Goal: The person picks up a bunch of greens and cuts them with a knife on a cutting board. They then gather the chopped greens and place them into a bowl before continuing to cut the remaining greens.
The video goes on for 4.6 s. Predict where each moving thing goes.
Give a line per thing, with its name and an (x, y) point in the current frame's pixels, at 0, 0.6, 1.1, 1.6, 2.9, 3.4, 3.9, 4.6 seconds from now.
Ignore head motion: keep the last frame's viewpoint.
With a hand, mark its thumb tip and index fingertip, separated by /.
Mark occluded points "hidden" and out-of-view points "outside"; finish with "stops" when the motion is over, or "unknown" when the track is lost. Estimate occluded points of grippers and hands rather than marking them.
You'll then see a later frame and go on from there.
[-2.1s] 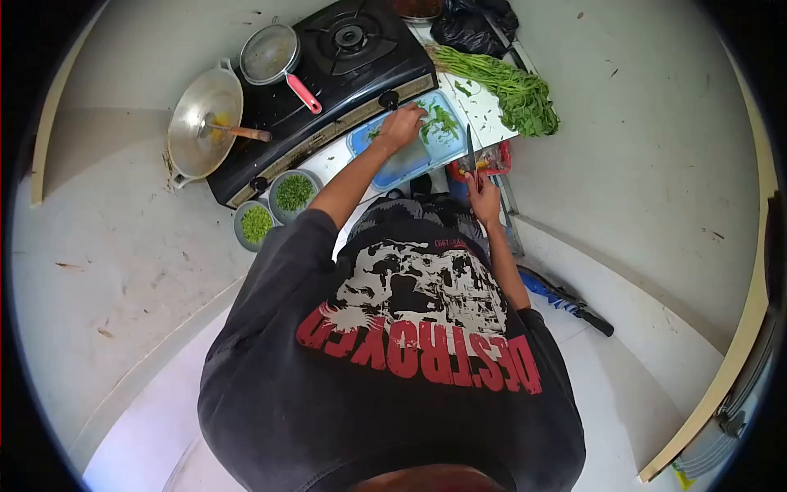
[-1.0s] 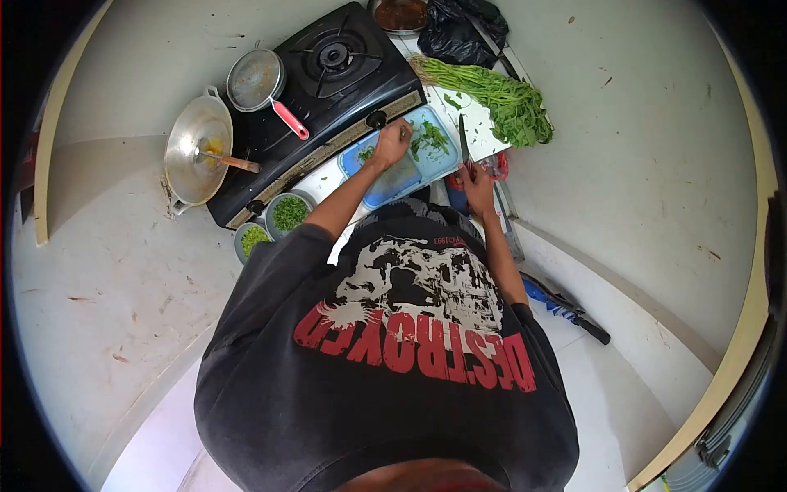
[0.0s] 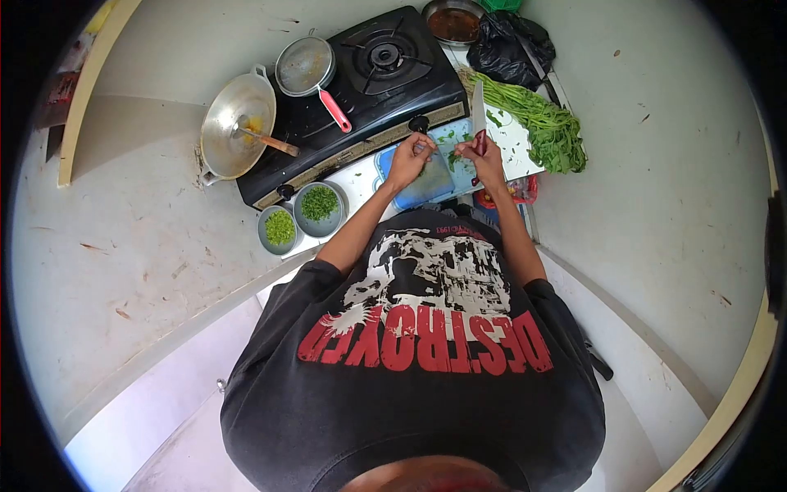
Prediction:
kitchen knife with red handle: (478, 118) (472, 126) (480, 119) (476, 121) (414, 129) (425, 182) stops
small bunch of leafy greens: (443, 144) (458, 160) (459, 157) (456, 159) (403, 173) (391, 184) (396, 182) (398, 180)
left hand: (431, 148)/(433, 146) (459, 164)/(461, 162) (457, 161)/(460, 159) (453, 162)/(456, 162) (401, 178)/(405, 176) (389, 187)/(391, 182) (396, 185)/(394, 182) (399, 182)/(396, 179)
right hand: (461, 147)/(468, 147) (468, 160)/(476, 160) (469, 153)/(474, 150) (464, 156)/(471, 154) (409, 165)/(421, 164) (427, 194)/(440, 195) (432, 202)/(444, 198) (432, 200)/(444, 198)

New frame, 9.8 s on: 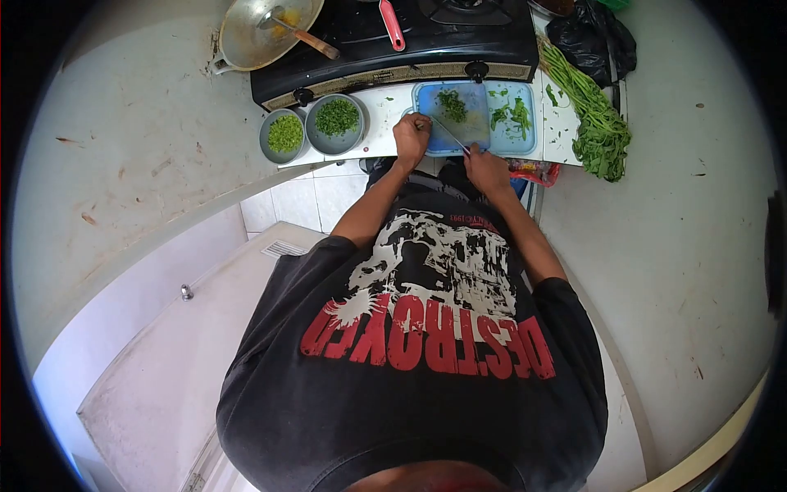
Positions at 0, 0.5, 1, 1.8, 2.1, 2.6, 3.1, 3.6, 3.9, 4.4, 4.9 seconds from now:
kitchen knife with red handle: (456, 140) (443, 134) (452, 138) (454, 138) (444, 135) (452, 140) (441, 132) (461, 139) (440, 134) (458, 136) (442, 133)
right hand: (465, 157)/(476, 154) (449, 147)/(461, 146) (461, 153)/(472, 153) (464, 154)/(476, 154) (451, 149)/(463, 148) (462, 156)/(473, 154) (448, 145)/(460, 144) (469, 153)/(480, 152) (449, 146)/(461, 145) (468, 153)/(479, 149) (449, 145)/(461, 144)

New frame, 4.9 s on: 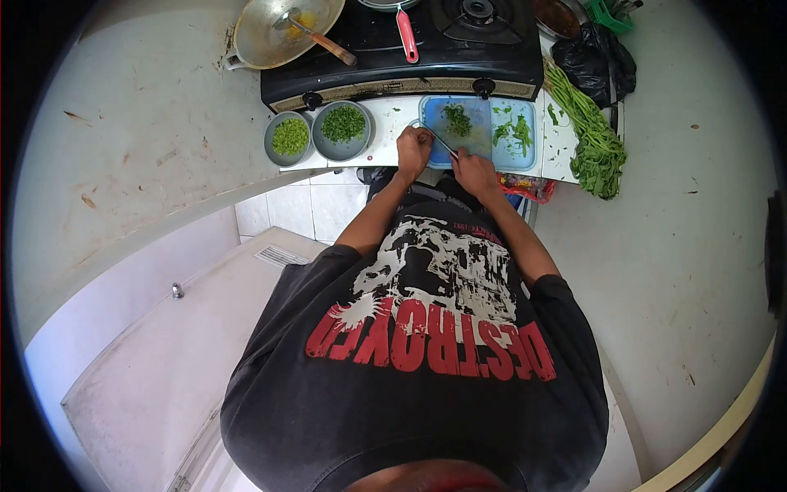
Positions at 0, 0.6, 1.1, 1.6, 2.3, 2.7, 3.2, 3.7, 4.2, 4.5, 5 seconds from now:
kitchen knife with red handle: (446, 146) (447, 149) (453, 154) (461, 142) (448, 143) (460, 150) (454, 151) (446, 145) (464, 151) (446, 145) (464, 152)
right hand: (453, 158)/(464, 157) (454, 162)/(464, 159) (463, 171)/(474, 167) (467, 161)/(478, 160) (455, 159)/(466, 158) (468, 166)/(478, 165) (462, 165)/(472, 163) (455, 159)/(464, 156) (471, 166)/(483, 166) (453, 159)/(463, 157) (472, 166)/(482, 166)

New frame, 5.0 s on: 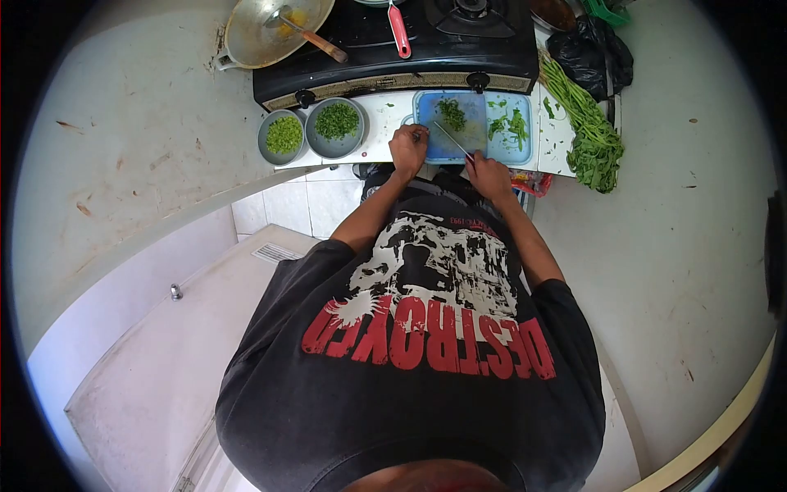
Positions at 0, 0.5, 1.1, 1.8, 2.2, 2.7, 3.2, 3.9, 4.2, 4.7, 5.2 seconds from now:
kitchen knife with red handle: (459, 146) (452, 138) (451, 141) (456, 148) (447, 142) (456, 143) (440, 140) (450, 143) (443, 141) (452, 144) (443, 143)
right hand: (467, 161)/(477, 160) (455, 151)/(465, 153) (456, 156)/(467, 157) (464, 162)/(473, 160) (455, 157)/(465, 156) (464, 161)/(473, 160) (454, 154)/(462, 154) (457, 155)/(467, 155) (449, 153)/(460, 153) (459, 158)/(471, 160) (444, 157)/(457, 157)

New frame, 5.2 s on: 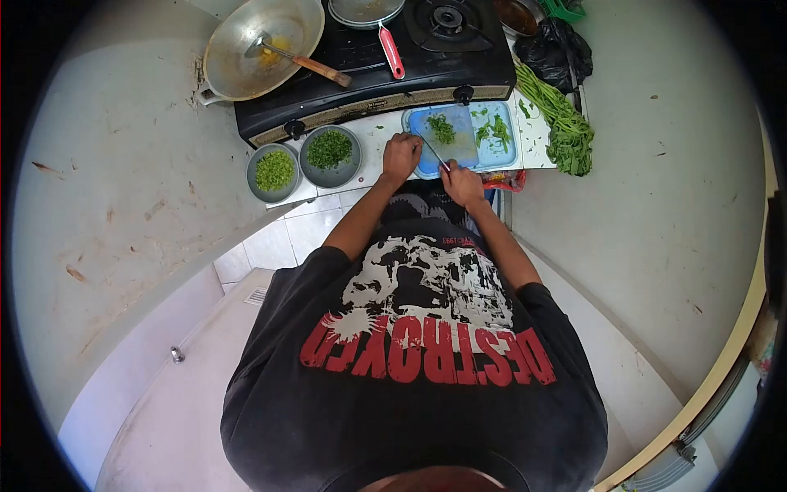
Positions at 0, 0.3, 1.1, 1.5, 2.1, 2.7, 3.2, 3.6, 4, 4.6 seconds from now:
left hand: (418, 147)/(420, 144) (419, 146)/(420, 144) (419, 147)/(421, 144) (420, 147)/(421, 144) (418, 147)/(421, 144) (419, 146)/(419, 144) (415, 145)/(412, 137) (398, 142)/(393, 135) (422, 138)/(420, 130) (426, 142)/(424, 130)

